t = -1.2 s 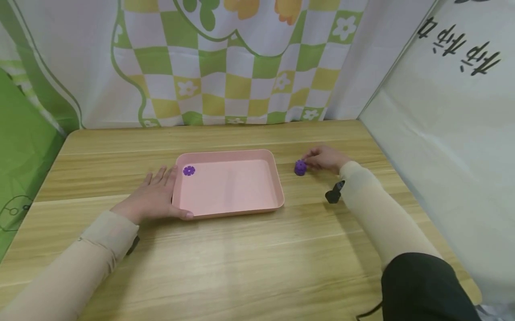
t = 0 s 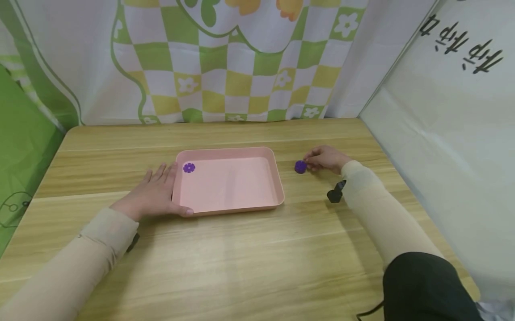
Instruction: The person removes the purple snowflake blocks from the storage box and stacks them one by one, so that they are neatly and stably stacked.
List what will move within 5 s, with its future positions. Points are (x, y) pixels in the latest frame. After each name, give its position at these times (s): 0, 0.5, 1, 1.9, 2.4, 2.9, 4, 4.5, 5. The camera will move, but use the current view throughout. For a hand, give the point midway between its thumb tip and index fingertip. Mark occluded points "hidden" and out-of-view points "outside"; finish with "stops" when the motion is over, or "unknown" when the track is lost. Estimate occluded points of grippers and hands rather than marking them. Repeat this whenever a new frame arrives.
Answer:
purple snowflake block: (189, 168) (189, 168) (189, 168) (186, 171) (198, 171) (228, 157) (272, 148) (292, 152) (300, 159)
right hand: (308, 160) (277, 145) (215, 154) (190, 171) (205, 167) (235, 155) (278, 146) (298, 150) (306, 156)

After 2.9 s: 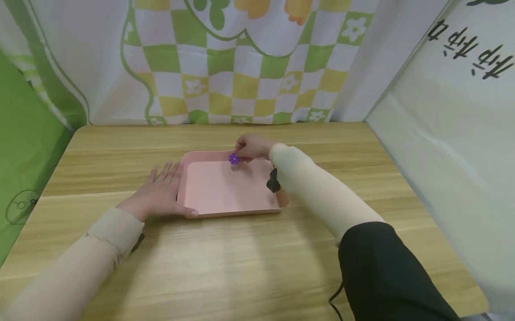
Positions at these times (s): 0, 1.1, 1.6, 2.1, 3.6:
purple snowflake block: (233, 159) (277, 151) (297, 155) (306, 162) (306, 168)
right hand: (240, 157) (283, 149) (303, 153) (311, 159) (312, 166)

